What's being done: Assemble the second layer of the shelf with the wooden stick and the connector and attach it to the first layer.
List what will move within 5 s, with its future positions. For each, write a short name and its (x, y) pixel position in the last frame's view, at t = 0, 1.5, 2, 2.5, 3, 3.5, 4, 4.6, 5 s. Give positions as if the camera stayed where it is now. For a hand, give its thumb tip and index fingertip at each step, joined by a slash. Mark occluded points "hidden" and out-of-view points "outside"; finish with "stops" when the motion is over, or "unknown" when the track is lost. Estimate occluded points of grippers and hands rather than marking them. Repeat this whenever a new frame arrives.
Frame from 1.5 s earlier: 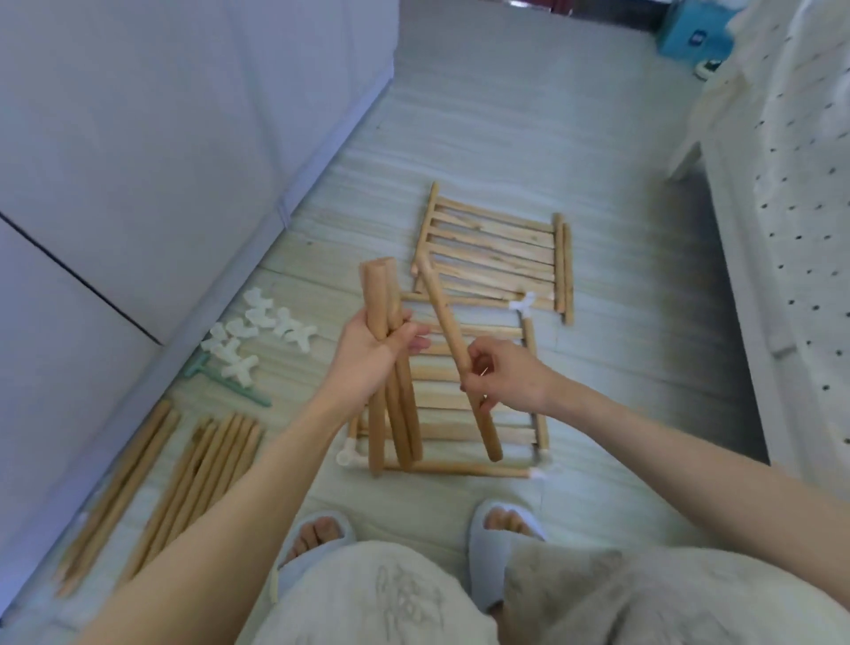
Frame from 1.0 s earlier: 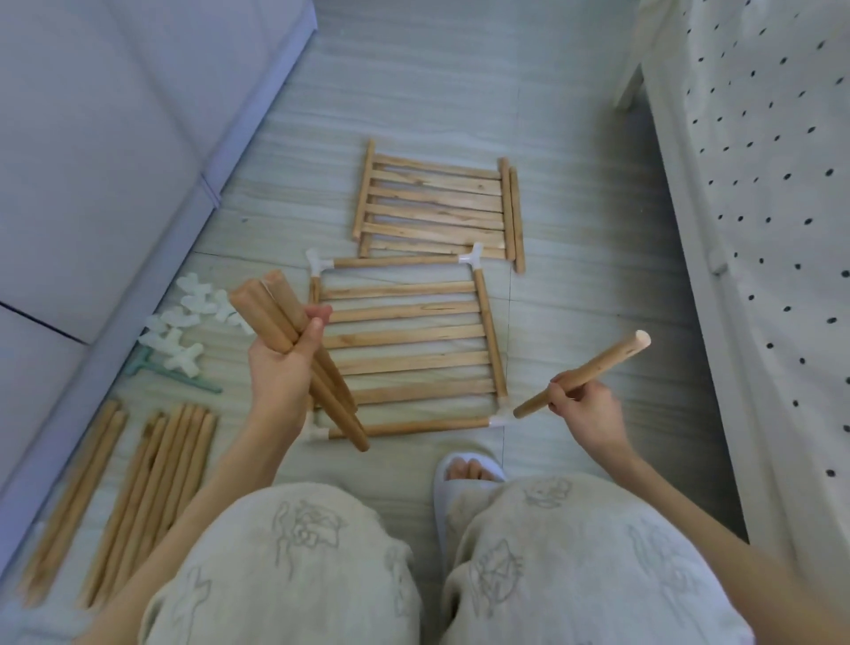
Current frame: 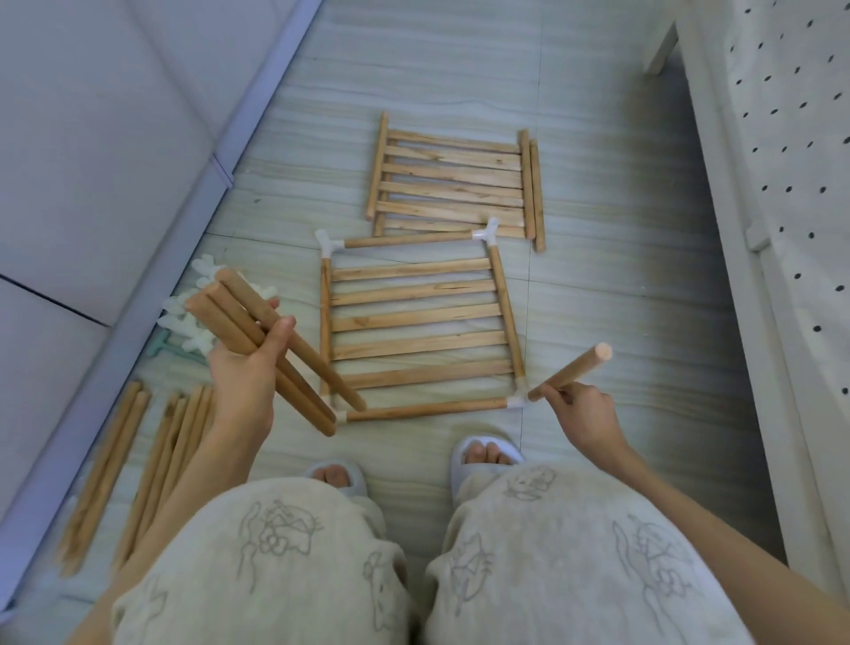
round wooden stick: (294, 340) (285, 401) (276, 419) (291, 404) stops
round wooden stick: (271, 354) (258, 403) (245, 434) (231, 411) (149, 299) (362, 190) (532, 170) (539, 159) (537, 153)
round wooden stick: (262, 366) (272, 426) (261, 453) (233, 427) (132, 313) (267, 218) (274, 168) (276, 166) (281, 163)
left hand: (288, 320)/(279, 302) (278, 411)/(290, 406) (272, 428)/(286, 407) (245, 417)/(249, 421) (149, 263)/(150, 245) (285, 171)/(305, 185) (270, 133)/(281, 159) (277, 135)/(286, 159) (285, 133)/(295, 157)
right hand: (544, 386)/(545, 400) (452, 433)/(442, 404) (452, 435)/(445, 404) (432, 408)/(433, 385) (324, 316)/(317, 297) (392, 255)/(406, 262) (495, 197)/(491, 197) (506, 184)/(507, 191) (504, 183)/(504, 192)

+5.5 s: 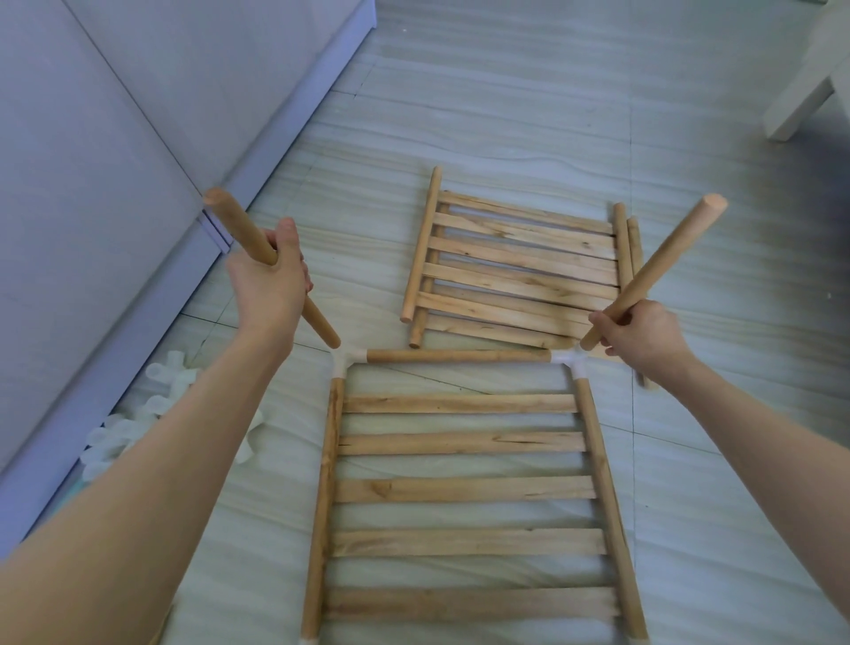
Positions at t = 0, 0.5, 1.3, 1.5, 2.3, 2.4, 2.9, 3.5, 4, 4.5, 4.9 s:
round wooden stick: (652, 273) (669, 311) (667, 316) (703, 310) (726, 324) stops
round wooden stick: (272, 269) (299, 285) (308, 293) (337, 285) (354, 279) stops
white plastic connector: (247, 434) (247, 434) (247, 434) (247, 434) (247, 434) (247, 434) (238, 421) (249, 436) (35, 584) hidden hidden
left hand: (284, 215)/(297, 250) (324, 277)/(312, 267) (330, 291)/(322, 284) (352, 289)/(348, 279) (353, 429)/(345, 390) (338, 470)/(332, 421) (241, 451)/(237, 410) (258, 449)/(240, 430) outside unknown
right hand: (592, 313)/(596, 334) (600, 348)/(599, 362) (598, 347)/(604, 370) (631, 336)/(632, 353) (505, 467)/(507, 421) (444, 522)/(440, 462) (407, 538)/(398, 467) (421, 544)/(414, 479) outside/(213, 617) unknown

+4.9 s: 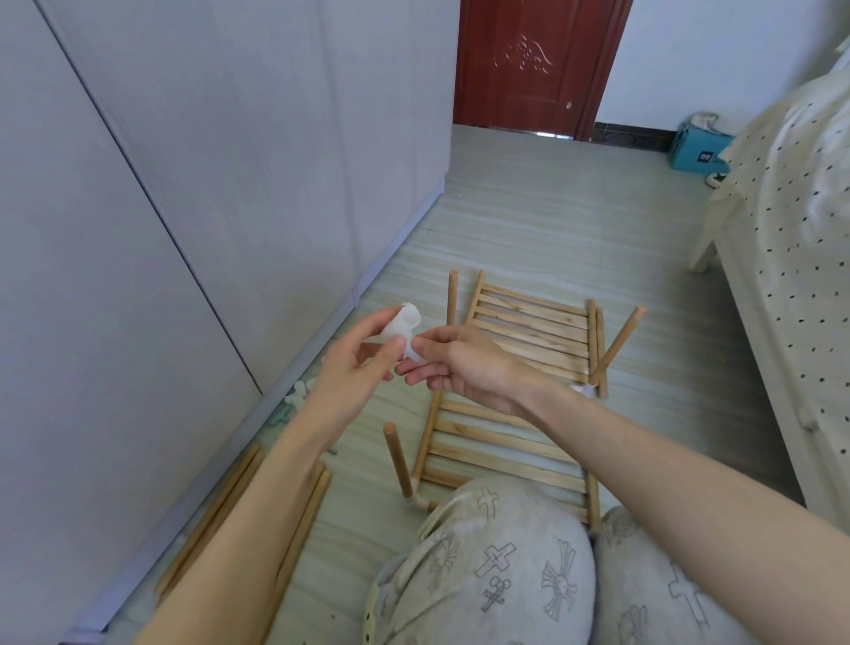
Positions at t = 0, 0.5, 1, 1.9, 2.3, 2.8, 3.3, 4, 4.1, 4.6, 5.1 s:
round wooden stick: (398, 460) (398, 460) (398, 460) (398, 460) (398, 460) (398, 460) (404, 470) (424, 472) (428, 473) stops
white plastic connector: (402, 330) (364, 403) (388, 408) (394, 415) (395, 420) (396, 422) (399, 420) (421, 427) (425, 426) (427, 358) (434, 377)
left hand: (401, 334)/(409, 310) (370, 411)/(369, 384) (386, 424)/(396, 398) (378, 418)/(393, 411) (386, 415)/(402, 421) (385, 415)/(403, 424) (404, 443)/(408, 439) (425, 458)/(431, 452) (429, 457)/(434, 453) (427, 461)/(432, 457) (419, 390)/(417, 342)
right hand: (407, 343)/(403, 350) (425, 418)/(417, 409) (425, 414)/(417, 415) (409, 425)/(411, 429) (407, 433)/(408, 437) (406, 434)/(403, 441) (397, 438)/(412, 444) (425, 439)/(440, 447) (427, 438)/(440, 448) (432, 364)/(437, 386) (442, 368)/(430, 402)

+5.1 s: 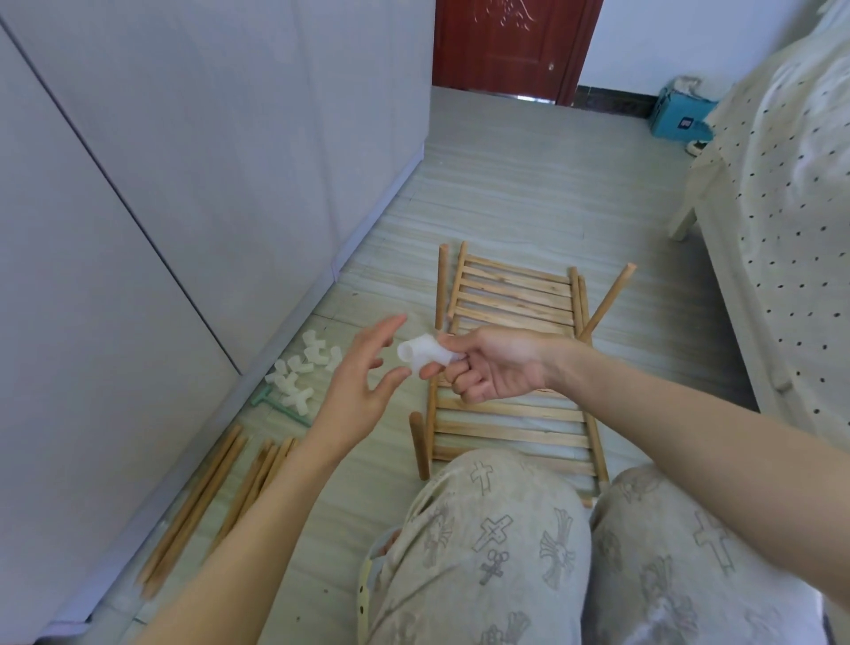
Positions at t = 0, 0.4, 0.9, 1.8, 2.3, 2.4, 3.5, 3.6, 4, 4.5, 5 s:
white plastic connector: (425, 352) (424, 379) (421, 401) (422, 410) (423, 412) (425, 412) (421, 407) (421, 404) (424, 403) (427, 405) (396, 399)
slatted wooden shelf layer with white corners: (511, 408) (511, 408) (511, 408) (511, 408) (511, 408) (511, 408) (511, 408) (511, 408) (510, 396) (508, 391) (504, 400)
left hand: (409, 366)/(406, 316) (424, 381)/(413, 376) (424, 408)/(414, 405) (409, 396)/(412, 410) (417, 402)/(421, 411) (417, 403)/(421, 411) (423, 435)/(431, 440) (422, 432)/(429, 436) (426, 430)/(428, 435) (427, 428)/(428, 434) (403, 426)/(405, 428)
right hand: (432, 342)/(421, 378) (432, 361)/(430, 367) (433, 425)/(435, 426) (439, 428)/(437, 421) (425, 427)/(447, 433) (426, 426)/(450, 433) (420, 426)/(452, 433) (424, 420)/(454, 428) (425, 419)/(454, 430) (428, 419)/(451, 438) (398, 409)/(424, 422)

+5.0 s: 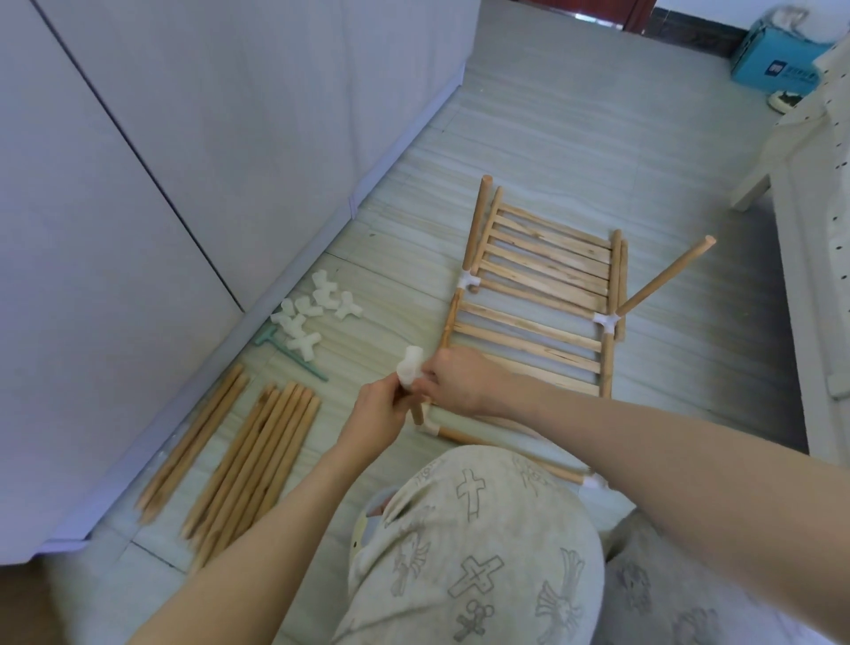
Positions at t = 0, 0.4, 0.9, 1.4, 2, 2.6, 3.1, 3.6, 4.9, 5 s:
round wooden stick: (284, 465) (284, 465) (284, 465) (284, 465) (286, 455) (317, 406) (467, 252) (622, 373) (592, 429) (596, 426)
left hand: (414, 392)/(417, 395) (414, 395)/(421, 403) (410, 393)/(416, 401) (390, 418)/(397, 397) (300, 458)/(293, 437) (334, 354)/(340, 348) (423, 175)/(419, 159) (429, 345)/(416, 335) (414, 347)/(428, 363) (418, 348)/(429, 364)
right hand: (411, 377)/(440, 395) (411, 385)/(442, 400) (407, 387)/(438, 404) (419, 410)/(432, 398) (469, 426)/(464, 408) (477, 377)/(489, 387) (433, 304)/(437, 306) (552, 345)/(546, 350) (542, 416)/(547, 415) (546, 413)/(553, 412)

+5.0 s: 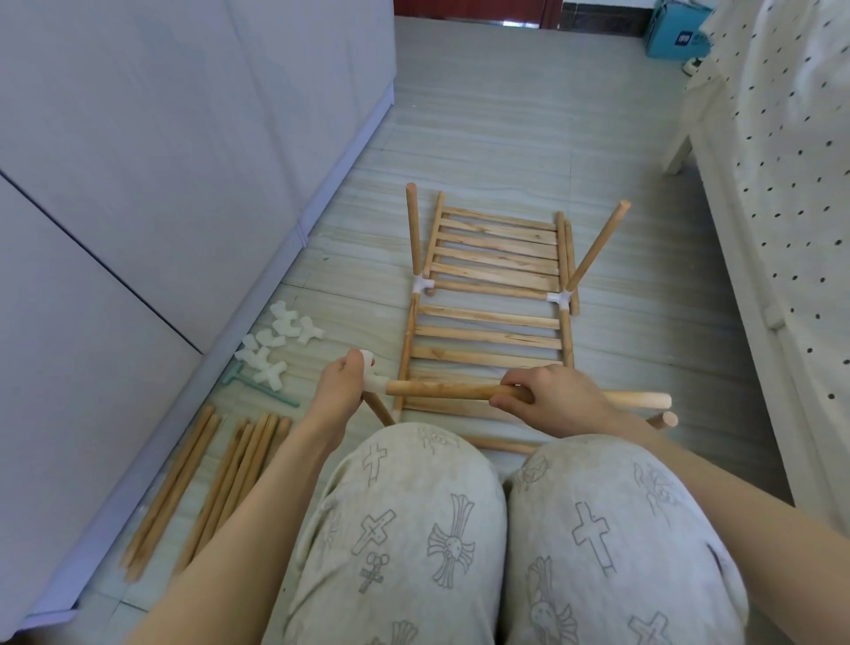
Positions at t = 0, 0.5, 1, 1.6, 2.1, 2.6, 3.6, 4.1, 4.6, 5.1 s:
round wooden stick: (529, 394) (530, 389) (531, 391) (529, 391) (528, 383) (527, 382) (505, 394) stops
white plastic connector: (271, 374) (271, 374) (271, 374) (271, 374) (271, 374) (271, 374) (279, 375) (330, 385) (347, 387) (382, 270)
left hand: (361, 354)/(375, 367) (371, 354)/(389, 359) (374, 349)/(389, 353) (375, 357)/(391, 356) (378, 351)/(391, 351) (369, 345)/(389, 354) (276, 382)/(272, 375) (287, 385)/(289, 369) (354, 397)/(346, 377) (382, 285)/(375, 265)
right hand: (487, 392)/(499, 390) (477, 386)/(486, 388) (478, 389)/(488, 387) (472, 387)/(485, 391) (469, 379)/(477, 387) (474, 374)/(470, 366) (397, 347)/(397, 339) (410, 325)/(407, 315) (420, 338)/(420, 333) (463, 266)/(453, 269)

